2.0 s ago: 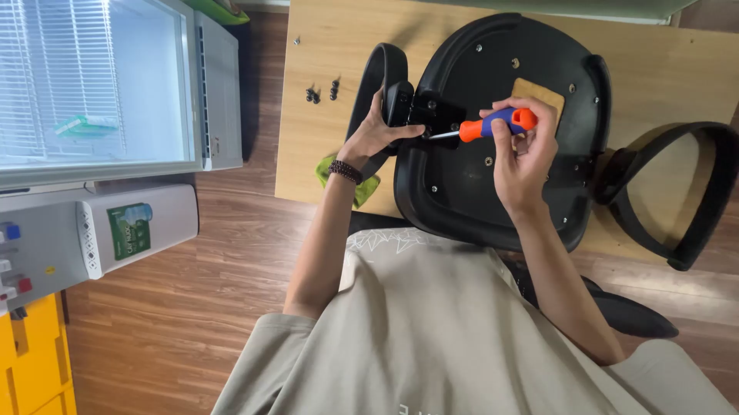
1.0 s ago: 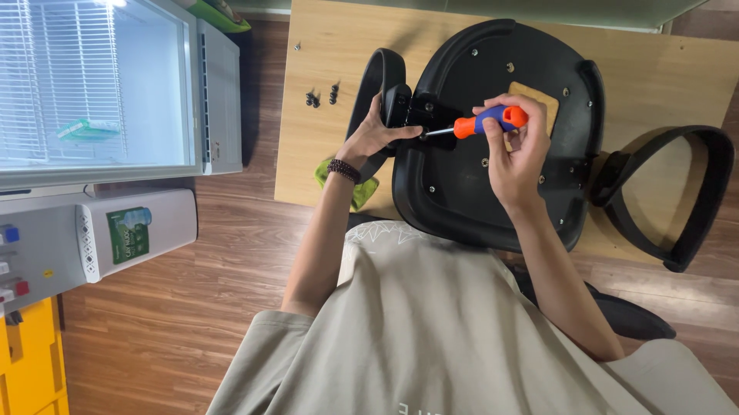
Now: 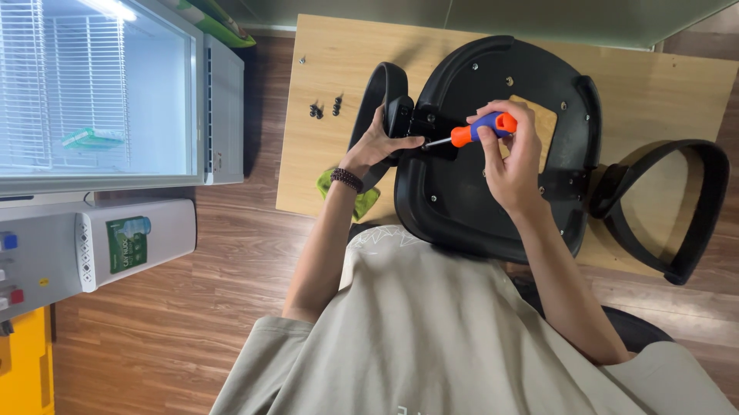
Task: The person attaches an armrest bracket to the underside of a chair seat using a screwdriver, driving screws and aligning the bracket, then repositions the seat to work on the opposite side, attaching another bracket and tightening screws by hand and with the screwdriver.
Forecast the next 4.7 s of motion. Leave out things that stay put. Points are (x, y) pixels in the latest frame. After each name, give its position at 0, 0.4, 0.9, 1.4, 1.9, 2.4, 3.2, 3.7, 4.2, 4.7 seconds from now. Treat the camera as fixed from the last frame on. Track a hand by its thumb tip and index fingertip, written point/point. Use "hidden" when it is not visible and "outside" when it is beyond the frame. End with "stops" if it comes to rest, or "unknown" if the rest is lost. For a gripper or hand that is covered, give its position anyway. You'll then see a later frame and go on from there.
orange and blue screwdriver: (476, 131) (457, 128) (451, 124) (449, 122) (455, 125) (451, 130) (456, 131) (462, 125) stops
left hand: (421, 144)/(387, 102) (420, 142)/(389, 100) (421, 145)/(389, 101) (423, 148)/(387, 101) (422, 145)/(389, 102) (421, 144)/(389, 98) (409, 117)/(395, 101) (408, 117)/(394, 102) (409, 118)/(394, 102) (414, 127)/(397, 107)
right hand: (480, 125)/(490, 105) (459, 135)/(466, 82) (446, 127)/(458, 99) (454, 123)/(463, 82) (444, 119)/(474, 105) (450, 134)/(459, 110) (468, 137)/(476, 120) (461, 123)/(485, 108) (464, 128)/(472, 96) (454, 125)/(473, 98)

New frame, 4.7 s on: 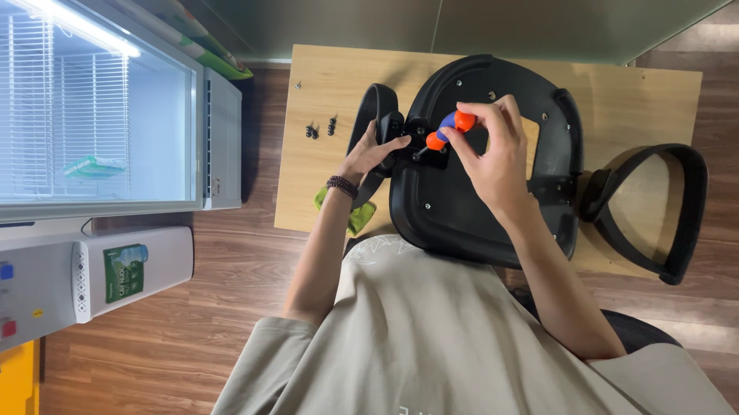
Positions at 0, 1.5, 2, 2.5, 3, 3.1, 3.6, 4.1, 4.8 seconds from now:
right hand: (444, 131)/(460, 105) (439, 137)/(443, 102) (435, 137)/(439, 99) (443, 128)/(455, 100) (442, 137)/(449, 107) (446, 131)/(467, 107) (440, 130)/(454, 107) (450, 123)/(468, 106) (437, 135)/(444, 93)

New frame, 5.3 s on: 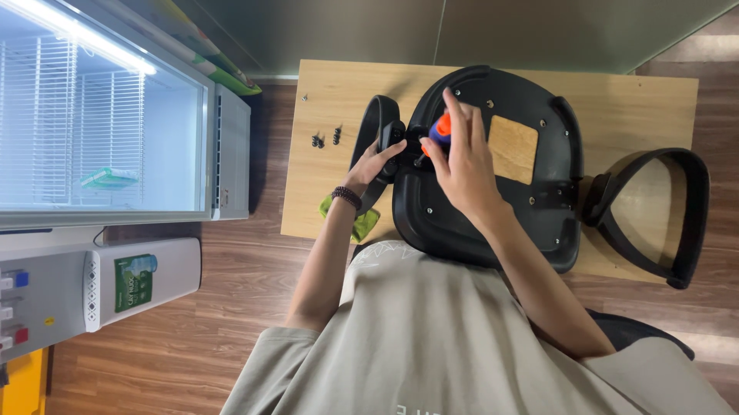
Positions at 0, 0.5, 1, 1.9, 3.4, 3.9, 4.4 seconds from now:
orange and blue screwdriver: (438, 134) (450, 137) (450, 133) (450, 137) (448, 148) (456, 146) (455, 149)
right hand: (423, 138)/(448, 93) (445, 129)/(470, 113) (446, 127)/(474, 110) (447, 141)/(461, 111) (445, 155)/(450, 112) (457, 156)/(456, 118) (447, 150)/(462, 126)

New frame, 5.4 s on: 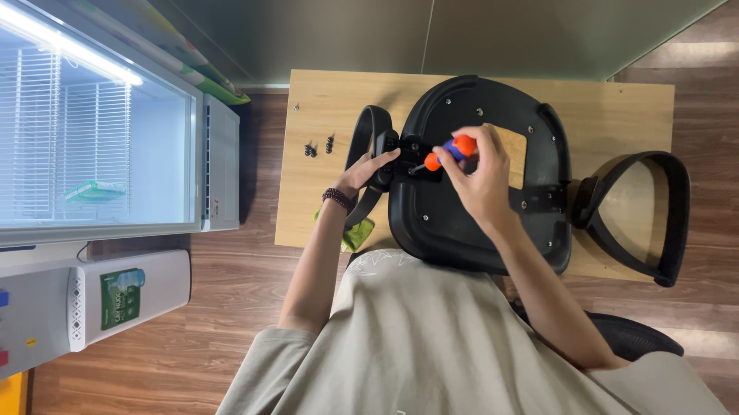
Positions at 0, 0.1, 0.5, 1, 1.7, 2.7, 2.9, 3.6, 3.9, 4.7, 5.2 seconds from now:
orange and blue screwdriver: (447, 153) (450, 154) (450, 145) (444, 149) (450, 151) (437, 150) (434, 141) (437, 142) (433, 145) (436, 142) (445, 145)
right hand: (439, 150)/(456, 133) (443, 150)/(459, 130) (451, 142)/(455, 112) (438, 151)/(449, 126) (447, 140)/(464, 124) (430, 144)/(447, 124) (426, 142)/(452, 102) (423, 143)/(442, 118) (430, 154)/(427, 115) (423, 153)/(434, 129) (436, 157)/(445, 127)

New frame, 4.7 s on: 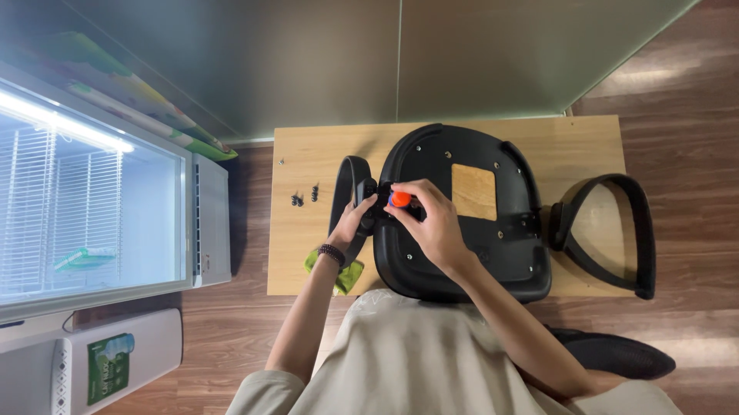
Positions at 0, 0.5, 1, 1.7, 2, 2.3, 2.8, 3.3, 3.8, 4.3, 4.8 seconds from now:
orange and blue screwdriver: (398, 199) (406, 202) (564, 231) (567, 329) (560, 324) (566, 328) (565, 305) (561, 275) (563, 286) (552, 287) (576, 286)
black loop armrest with bracket: (354, 201) (357, 203) (358, 205) (369, 222) (369, 222) (369, 222) (369, 222) (369, 222) (385, 198) (381, 190) (401, 195)
left hand: (373, 196)/(379, 199) (372, 198)/(377, 198) (372, 198)/(366, 194) (396, 400)/(497, 336) (401, 297)/(548, 214) (358, 262)/(507, 187) (393, 173)/(398, 156) (417, 216)/(399, 183) (407, 211)/(400, 187) (392, 205)/(358, 180) (385, 204)/(356, 180)
right hand: (388, 211)/(395, 189) (400, 213)/(404, 186) (547, 216)/(558, 208) (548, 280)/(551, 288) (542, 276)/(549, 285) (542, 281)/(548, 298) (531, 276)/(547, 267) (534, 246)/(545, 248) (535, 244)/(535, 254) (529, 251)/(531, 256) (551, 258)/(555, 253)

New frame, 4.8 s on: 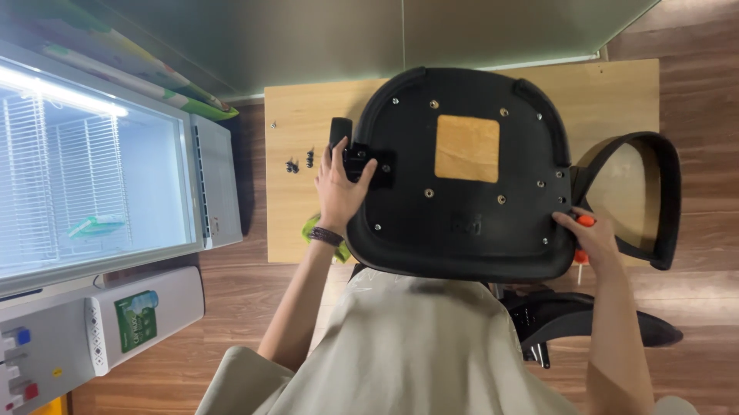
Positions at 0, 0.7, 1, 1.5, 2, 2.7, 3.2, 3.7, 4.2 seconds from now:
orange and blue screwdriver: (582, 247) (633, 250) (624, 254) (630, 253) (635, 256) (595, 236) (602, 261) (577, 242) hidden
black chair seat: (462, 176) (433, 262) (375, 273) (373, 262) (399, 261) (616, 193) (543, 183) (539, 174) (550, 161)
black loop armrest with bracket: (345, 159) (321, 211) (306, 205) (310, 202) (319, 200) (498, 179) (717, 139) (736, 113) (633, 110)
black loop armrest with bracket: (627, 196) (627, 196) (627, 196) (627, 196) (627, 196) (627, 196) (613, 196) (607, 195) (649, 197)
green cloth: (321, 235) (321, 235) (326, 265) (290, 256) (289, 229) stops
left hand: (374, 163)/(342, 137) (309, 176)/(303, 158) (340, 258)/(318, 229) (293, 244)/(292, 233) (325, 139)/(319, 124) (592, 173)/(564, 162) (571, 166)/(543, 160) (571, 162)/(541, 154) (576, 166)/(549, 158)
right hand: (556, 218)/(562, 212) (594, 209)/(602, 201) (587, 212)/(596, 209) (592, 211)/(605, 204) (599, 217)/(611, 208) (564, 227)/(571, 230) (550, 224)/(578, 210) (531, 211)/(557, 206) (634, 232)/(640, 221)

